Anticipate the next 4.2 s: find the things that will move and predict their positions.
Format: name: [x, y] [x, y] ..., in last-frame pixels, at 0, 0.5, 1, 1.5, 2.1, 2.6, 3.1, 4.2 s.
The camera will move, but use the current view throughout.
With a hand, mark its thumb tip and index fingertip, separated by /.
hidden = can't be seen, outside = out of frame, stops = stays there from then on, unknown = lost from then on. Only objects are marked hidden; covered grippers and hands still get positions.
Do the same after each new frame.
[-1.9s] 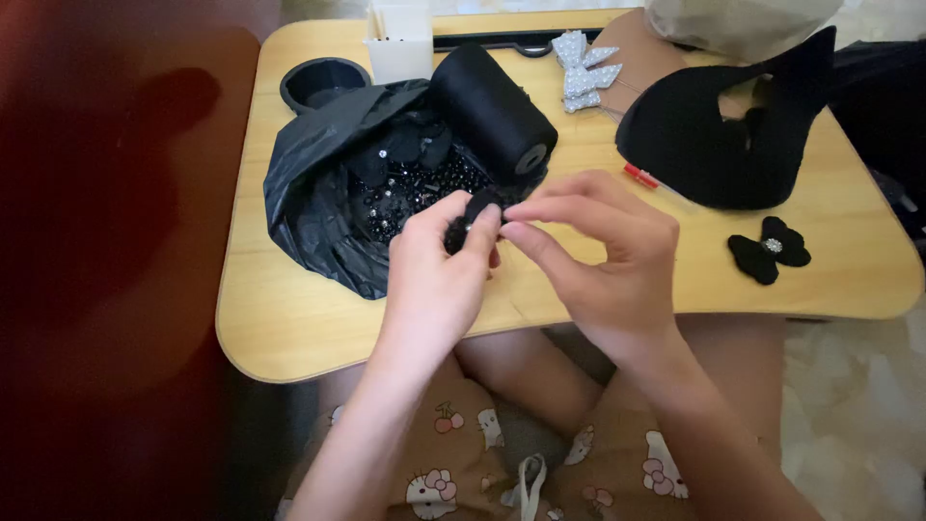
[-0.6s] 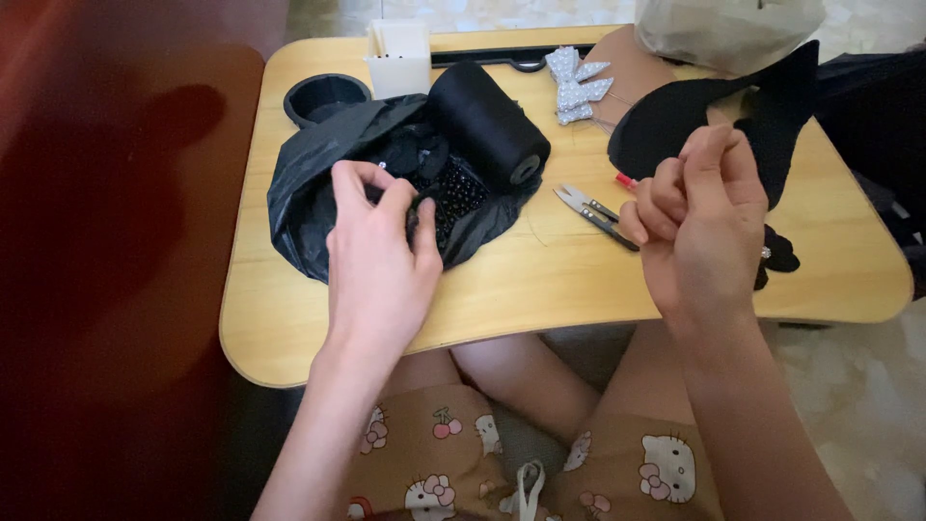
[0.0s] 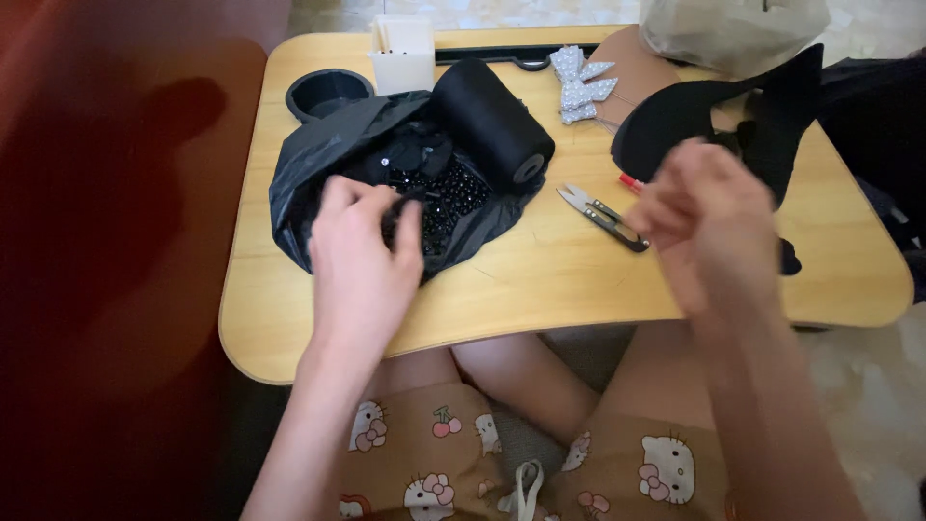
black beaded fabric bow: [401, 211] [425, 218] [424, 216] [435, 218] [438, 220] [446, 225] [467, 240] [477, 238]
left hand: [411, 211]/[403, 205] [443, 218]/[449, 229] [438, 213]/[441, 230] [446, 213]/[454, 240] [440, 203]/[453, 230] [450, 206]/[464, 224] [469, 222]/[482, 253] [468, 231]/[484, 264]
right hand: [689, 151]/[682, 172] [488, 234]/[486, 241] [483, 247]/[481, 254] [487, 242]/[483, 245] [484, 242]/[484, 247] [490, 232]/[487, 238] [502, 226]/[505, 215] [491, 242]/[487, 242]

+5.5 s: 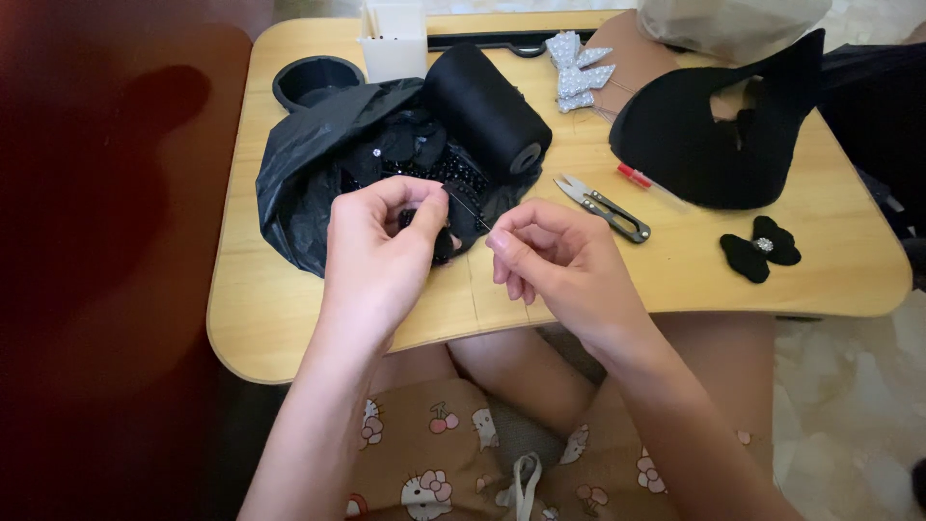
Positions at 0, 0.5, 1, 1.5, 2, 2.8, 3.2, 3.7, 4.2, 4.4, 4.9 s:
black beaded fabric bow: [437, 232] [440, 229] [456, 226] [465, 243] [480, 193] [397, 201] [385, 201] [467, 216] [502, 196] [507, 193] [471, 205]
sewing needle with black thread: [482, 221] [483, 226] [486, 222] [492, 215] [498, 208] hidden hidden hidden hidden hidden hidden
left hand: [438, 207]/[459, 205] [439, 198]/[460, 203] [463, 206]/[478, 203] [470, 233]/[485, 231] [468, 224]/[468, 187] [369, 211]/[365, 225] [360, 213]/[350, 224] [442, 230]/[433, 255] [493, 235]/[484, 254] [508, 238]/[493, 247] [452, 223]/[454, 241]
right hand: [494, 237]/[489, 245] [494, 240]/[490, 246] [490, 238]/[495, 246] [493, 219]/[492, 216] [522, 190]/[513, 194] [695, 145]/[689, 158] [733, 131]/[731, 147] [497, 225]/[493, 232] [518, 208]/[522, 231] [523, 203]/[527, 224] [581, 186]/[563, 190]

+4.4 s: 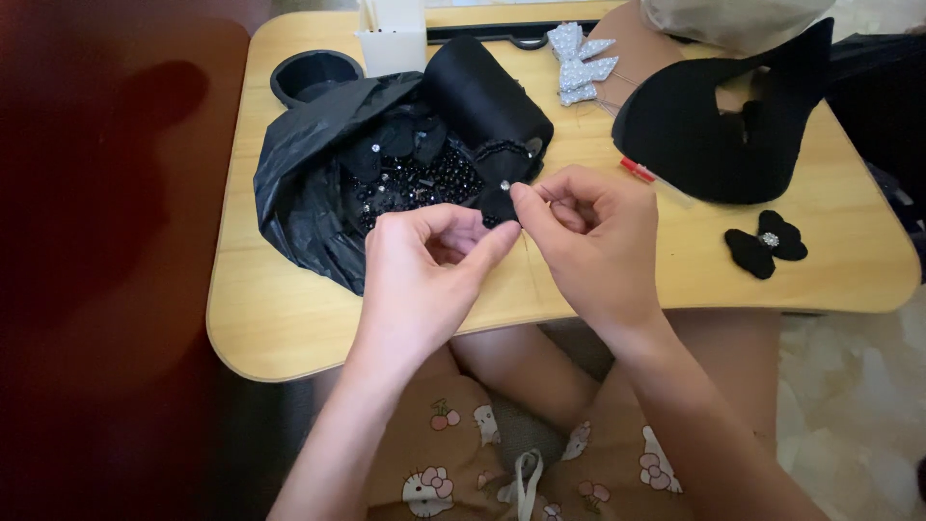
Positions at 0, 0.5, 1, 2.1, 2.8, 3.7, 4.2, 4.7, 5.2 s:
black beaded fabric bow: [503, 185] [468, 198] [360, 202] [508, 235] stops
sewing needle with black thread: hidden hidden hidden hidden hidden [430, 207] [412, 242] [419, 253] [422, 254]
left hand: [506, 233]/[491, 241] [450, 217]/[452, 236] [345, 223]/[349, 246] [336, 199]/[334, 218] [337, 255]/[336, 238] [367, 234]/[347, 251] [378, 246]/[341, 236] [390, 260]/[338, 222] [391, 260]/[338, 221]
right hand: [522, 196]/[526, 217] [582, 178]/[563, 182] [695, 142]/[676, 149] [718, 137]/[706, 130] [384, 214]/[371, 223] [447, 218]/[441, 224] [430, 257]/[428, 259] [443, 264]/[434, 272] [446, 264]/[436, 272]

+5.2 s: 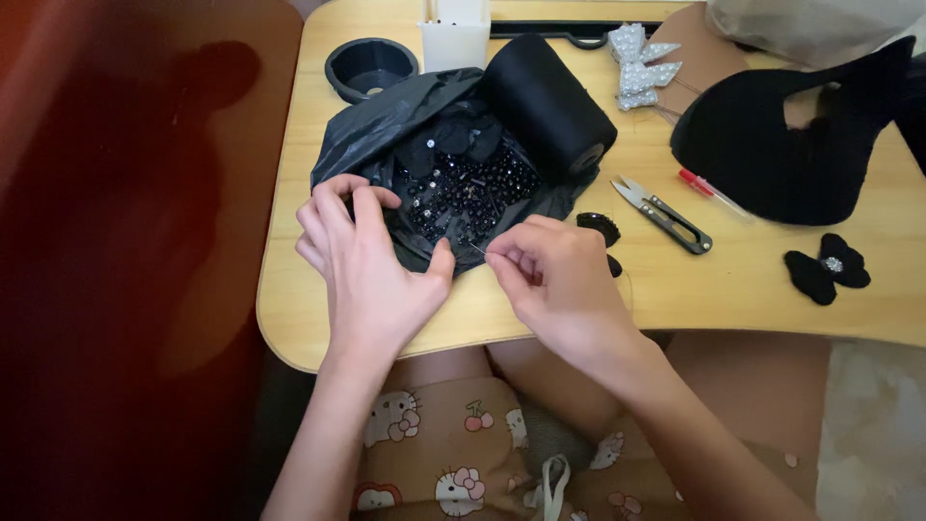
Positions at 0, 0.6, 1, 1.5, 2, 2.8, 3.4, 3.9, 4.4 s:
right hand: [501, 261]/[491, 267] [498, 260]/[487, 264] [495, 260]/[487, 266] [495, 261]/[488, 266] [489, 251]/[474, 230] [500, 262]/[492, 267] [496, 258]/[487, 260] stops

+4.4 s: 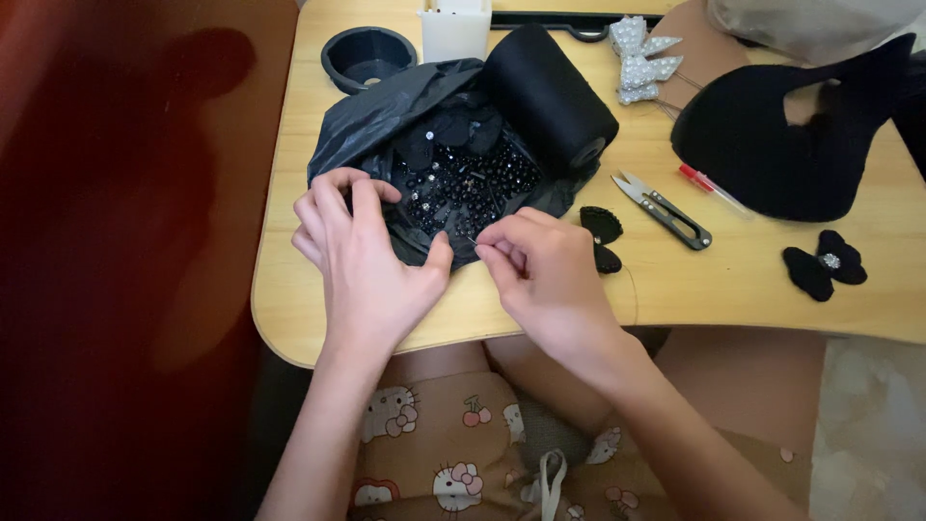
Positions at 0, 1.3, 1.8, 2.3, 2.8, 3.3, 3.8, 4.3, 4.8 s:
sewing needle with black thread: [472, 240] [465, 225] [455, 225] [444, 226] [447, 228] [449, 238] [448, 240] [457, 227] [467, 213]
left hand: [442, 242]/[396, 207] [441, 244]/[395, 208] [442, 247]/[397, 210] [438, 254]/[392, 204] [437, 257]/[393, 204] [436, 258]/[392, 207] [438, 258]/[395, 206] [439, 257]/[396, 206] [416, 234]/[392, 214]
right hand: [487, 250]/[478, 249] [483, 232]/[475, 236] [478, 228]/[452, 222] [464, 237]/[457, 242] [467, 235]/[458, 240] [470, 243]/[459, 251] [468, 245]/[457, 250] [465, 250]/[442, 239] [487, 226]/[476, 220]

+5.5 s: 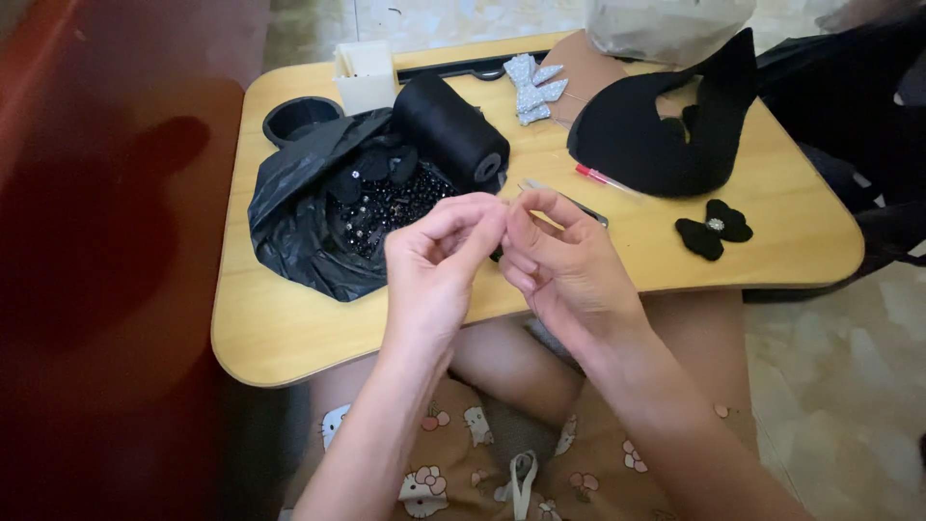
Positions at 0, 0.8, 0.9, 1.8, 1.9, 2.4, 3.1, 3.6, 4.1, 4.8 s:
black beaded fabric bow: [476, 264] [443, 282] [405, 288] [443, 282] [447, 282] [465, 279] [477, 237] [475, 249] [490, 246] [480, 232]
sewing needle with black thread: [508, 204] hidden hidden hidden hidden hidden hidden hidden [492, 246] [481, 231]
left hand: [504, 217]/[509, 212] [438, 246]/[447, 261] [424, 240]/[437, 259] [470, 233]/[471, 256] [461, 234]/[465, 254] [466, 226]/[474, 247] [444, 205]/[472, 246] [459, 255]/[455, 256] [478, 258]/[481, 241] [472, 246]/[475, 248]
right hand: [507, 210]/[512, 202] [723, 157]/[710, 157] [723, 152]/[713, 155] [491, 226]/[472, 221] [480, 228]/[466, 233] [482, 224]/[488, 251] [484, 264]/[477, 253] [492, 281]/[475, 257] [509, 248]/[501, 253] [506, 235]/[503, 249]

